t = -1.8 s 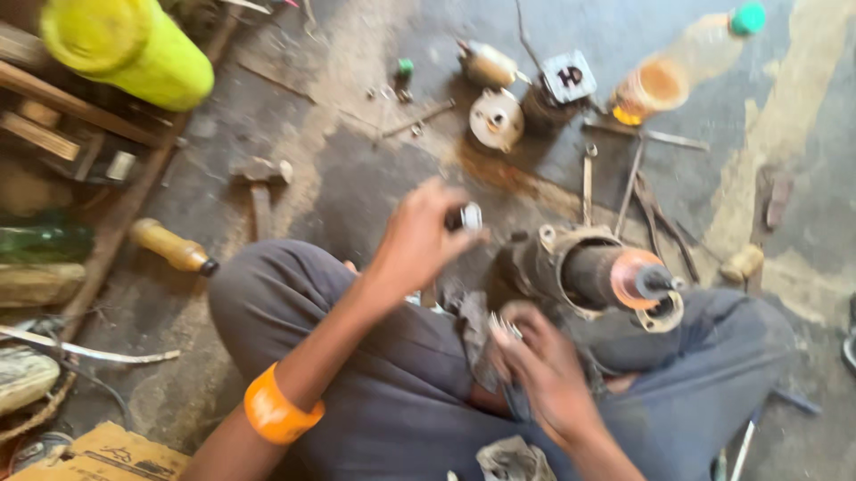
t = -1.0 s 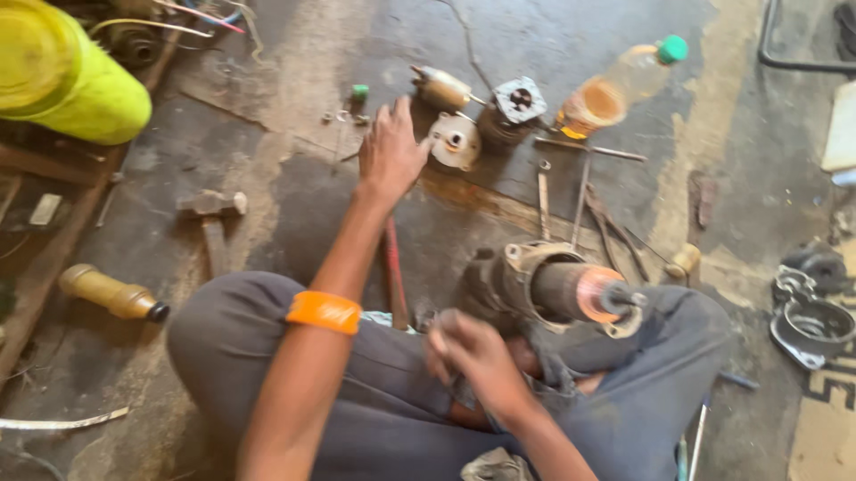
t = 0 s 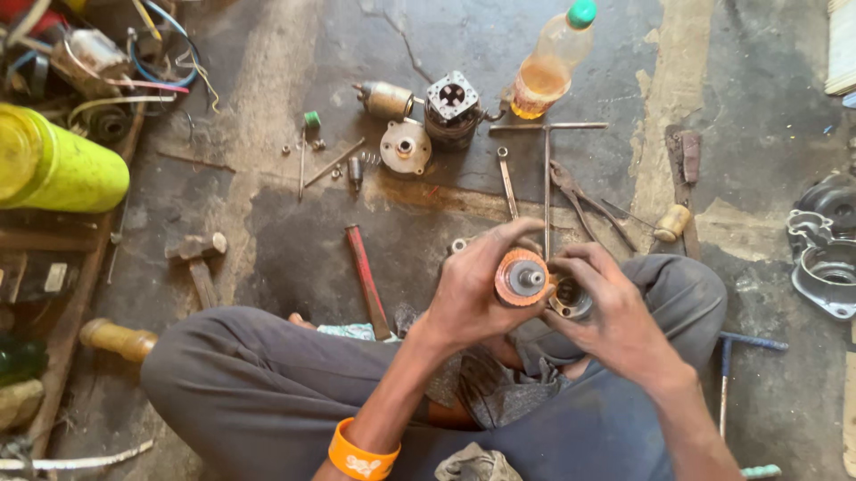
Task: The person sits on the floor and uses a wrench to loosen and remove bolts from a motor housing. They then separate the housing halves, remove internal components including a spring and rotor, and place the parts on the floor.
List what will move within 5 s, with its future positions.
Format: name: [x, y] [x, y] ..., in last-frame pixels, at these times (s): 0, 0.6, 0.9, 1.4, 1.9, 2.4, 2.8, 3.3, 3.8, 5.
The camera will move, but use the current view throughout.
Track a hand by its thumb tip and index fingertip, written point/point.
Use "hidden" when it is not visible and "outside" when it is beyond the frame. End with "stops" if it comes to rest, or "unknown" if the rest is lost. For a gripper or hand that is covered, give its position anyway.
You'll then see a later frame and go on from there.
copper-wound rotor (armature): [520, 278] [519, 276] [518, 275] [508, 273] [509, 273] [508, 276] [508, 276] [494, 280] [502, 279] [503, 280]
cast metal motor drive housing: [528, 291] [527, 287] [527, 288] [512, 287] stops
wooden-handled pick screwdriver: [669, 223] [669, 223] [669, 223] [669, 223] [669, 223] [669, 223] [669, 223] [654, 232] [740, 280] [625, 340]
left hand: [554, 292]/[540, 215] [556, 287]/[530, 216] [554, 304]/[551, 216] [534, 299]/[517, 216] [533, 301]/[521, 233] [526, 329]/[483, 241] [502, 320]/[449, 267] [517, 302]/[483, 236] [532, 325]/[488, 233] [528, 311]/[495, 237]
right hand: [544, 314]/[550, 260] [535, 313]/[541, 262] [537, 321]/[547, 259] [572, 324]/[528, 278] [576, 328]/[549, 283] [670, 297]/[661, 268] [652, 312]/[648, 282] [629, 234]/[630, 203] [691, 277]/[684, 264] [585, 323]/[586, 327]

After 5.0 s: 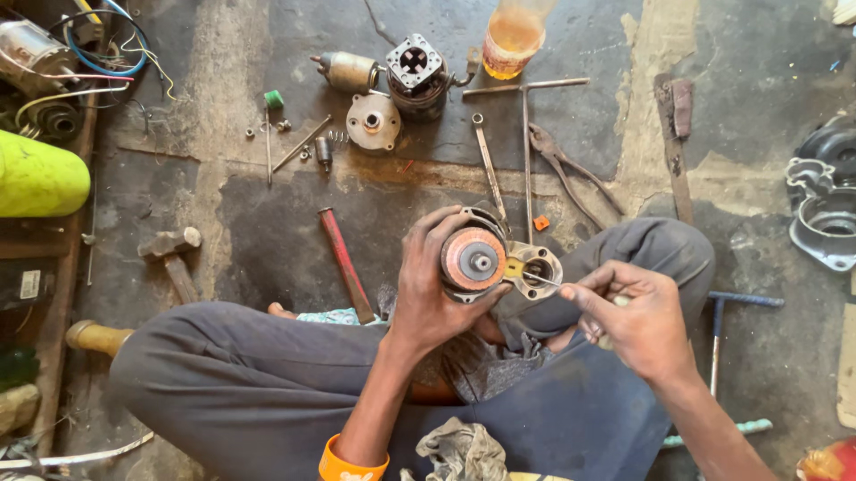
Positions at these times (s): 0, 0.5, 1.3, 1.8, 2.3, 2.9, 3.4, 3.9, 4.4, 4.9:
copper-wound rotor (armature): [473, 259] [470, 256] [471, 249] [471, 247] [471, 245] [478, 243] [477, 248] [474, 250] [508, 235] [483, 250]
cast metal motor drive housing: [488, 262] [487, 258] [485, 262] [488, 261] [488, 263] [496, 273] [500, 274] [499, 274] [516, 274] [499, 287]
wooden-handled pick screwdriver: [609, 310] [606, 305] [594, 320] [597, 312] [586, 325] [588, 315] [599, 310] [602, 291] [579, 317] [597, 358]
left hand: [506, 288]/[465, 214] [505, 280]/[457, 209] [502, 278]/[459, 206] [503, 276]/[464, 205] [503, 275]/[462, 203] [523, 249]/[488, 211] [523, 249]/[480, 206] [530, 266]/[476, 198] [531, 264]/[495, 199] [522, 258]/[495, 178]
right hand: [569, 293]/[570, 298] [565, 287]/[568, 294] [566, 274]/[577, 283] [565, 278]/[572, 285] [570, 274]/[582, 284] [572, 277]/[576, 283] [573, 280]/[579, 289] [570, 273]/[574, 280] [566, 269]/[572, 278] [581, 324]/[570, 306]

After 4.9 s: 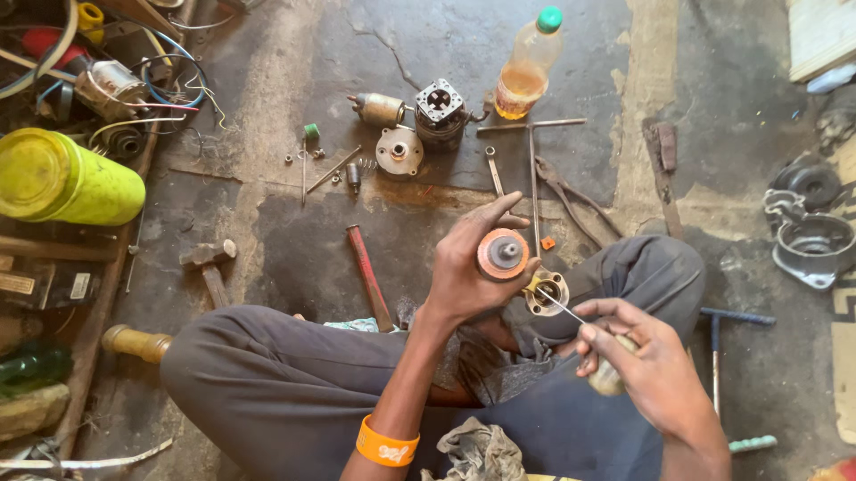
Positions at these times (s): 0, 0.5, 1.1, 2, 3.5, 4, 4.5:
copper-wound rotor (armature): [502, 254] [499, 254] [508, 245] [423, 234] [418, 219] stops
cast metal motor drive housing: [516, 286] [523, 285] [524, 281] [505, 263] [499, 260] [508, 263] [517, 267]
wooden-handled pick screwdriver: [605, 363] [603, 265] [522, 219] stops
left hand: [535, 263]/[512, 192] [544, 261]/[512, 180] [541, 227]/[513, 138] [386, 196]/[349, 149] [466, 294]/[429, 215] [511, 328]/[494, 214] [505, 274]/[505, 250]
right hand: [589, 331]/[578, 315] [581, 266]/[594, 235] [519, 295]/[535, 251] [544, 304]/[556, 233] [595, 289]/[595, 249] [577, 303]/[579, 252] [591, 301]/[587, 267]

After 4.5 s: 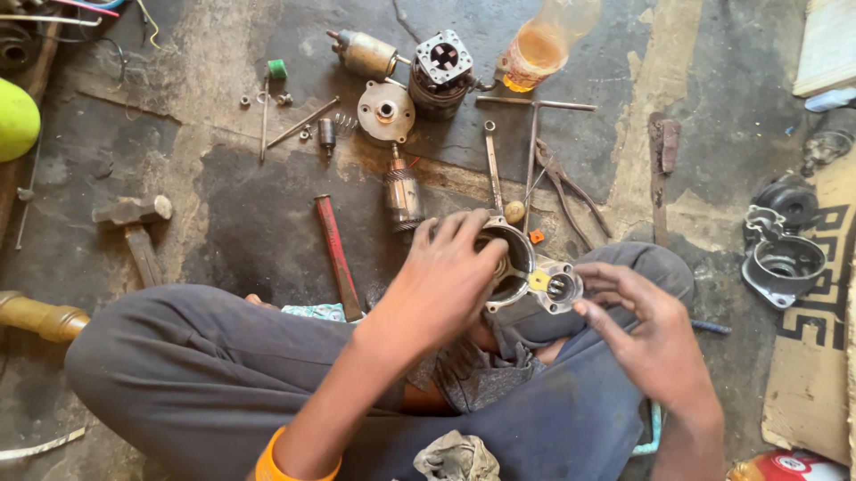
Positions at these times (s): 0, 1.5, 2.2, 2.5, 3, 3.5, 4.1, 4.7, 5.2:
cast metal motor drive housing: [515, 271] [519, 273] [518, 274] [521, 272] [520, 269] [528, 263] stops
wooden-handled pick screwdriver: [516, 210] [668, 316] [661, 296] [663, 292] [643, 277] [654, 257] [644, 243] [643, 239] [638, 240]
left hand: [497, 273]/[500, 247] [496, 289]/[509, 254] [504, 293]/[513, 250] [501, 285]/[505, 259] [507, 273]/[508, 258] [493, 283]/[495, 268] [512, 274]/[507, 253] [548, 312]/[501, 250] [525, 281]/[508, 251]
right hand: [582, 309]/[581, 272] [637, 311]/[671, 284] [621, 292]/[622, 282] [636, 284]/[625, 283] [604, 270]/[613, 260] [619, 245]/[620, 248] [610, 245]/[616, 242] [650, 218]/[611, 235] [645, 214]/[607, 232]

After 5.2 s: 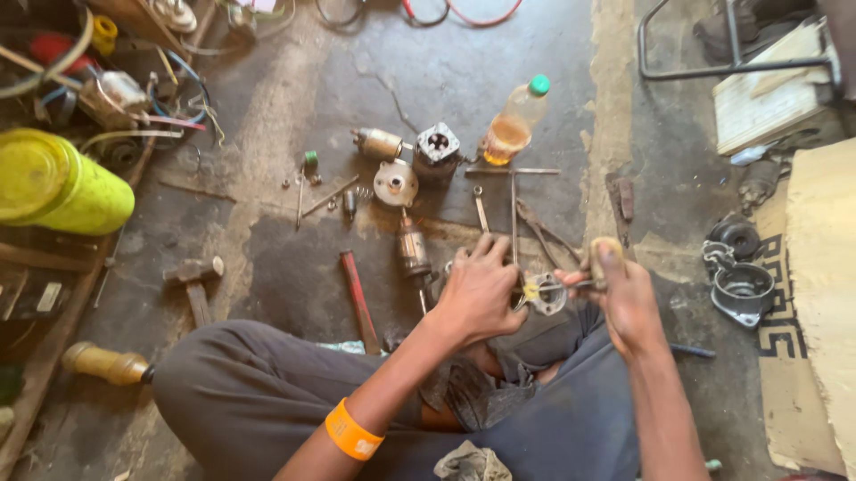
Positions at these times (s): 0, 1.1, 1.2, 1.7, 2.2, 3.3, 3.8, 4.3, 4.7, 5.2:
cast metal motor drive housing: [519, 287] [498, 296] [497, 295] [502, 294] [507, 293] [495, 294] stops
wooden-handled pick screwdriver: [603, 265] [549, 273] [544, 274] [544, 274] [544, 274] hidden hidden hidden hidden hidden
left hand: [519, 310]/[502, 286] [502, 326]/[490, 292] [504, 323]/[491, 286] [490, 327]/[495, 300] [515, 316]/[523, 284] [492, 305]/[475, 291] [494, 317]/[498, 297] [502, 314]/[499, 276] [496, 335]/[483, 248] [502, 336]/[486, 248]
right hand: [606, 244]/[581, 264] [535, 285]/[509, 300] [533, 285]/[508, 299] [546, 302]/[546, 285] [542, 306]/[539, 281] [517, 319]/[513, 275] [518, 319]/[515, 275] [545, 309]/[543, 285] [554, 302]/[544, 290] [582, 302]/[572, 290]

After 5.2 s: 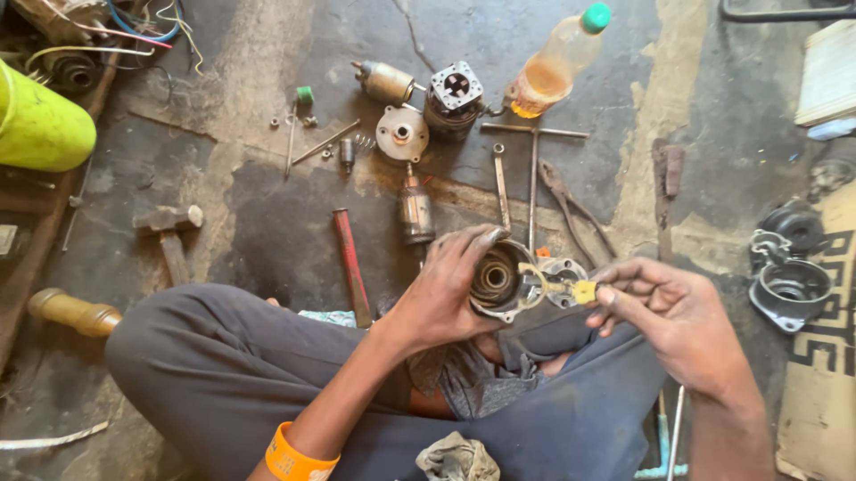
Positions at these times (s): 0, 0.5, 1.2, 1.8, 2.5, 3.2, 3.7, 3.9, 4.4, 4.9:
yellow plastic fork lever: [564, 287] [566, 336] [518, 363] [500, 330] [514, 355] [515, 359] stops
small orange rubber block: [543, 251] [543, 251] [543, 251] [543, 251] [565, 356] [548, 359] [546, 364] [543, 366] [546, 373] [539, 362]
left hand: [507, 326]/[500, 225] [556, 377]/[546, 294] [529, 383]/[519, 322] [496, 362]/[470, 309] [513, 377]/[514, 344] [515, 375]/[521, 343] [517, 380]/[520, 346] [523, 383]/[522, 349] [523, 390]/[522, 357] [521, 390]/[521, 360]
right hand: [605, 296]/[595, 280] [610, 333]/[586, 318] [553, 380]/[553, 363] [534, 259]/[539, 240] [580, 368]/[573, 340] [559, 383]/[556, 345] [552, 392]/[549, 345] [546, 389]/[540, 346] [557, 401]/[546, 353] [555, 385]/[549, 357]

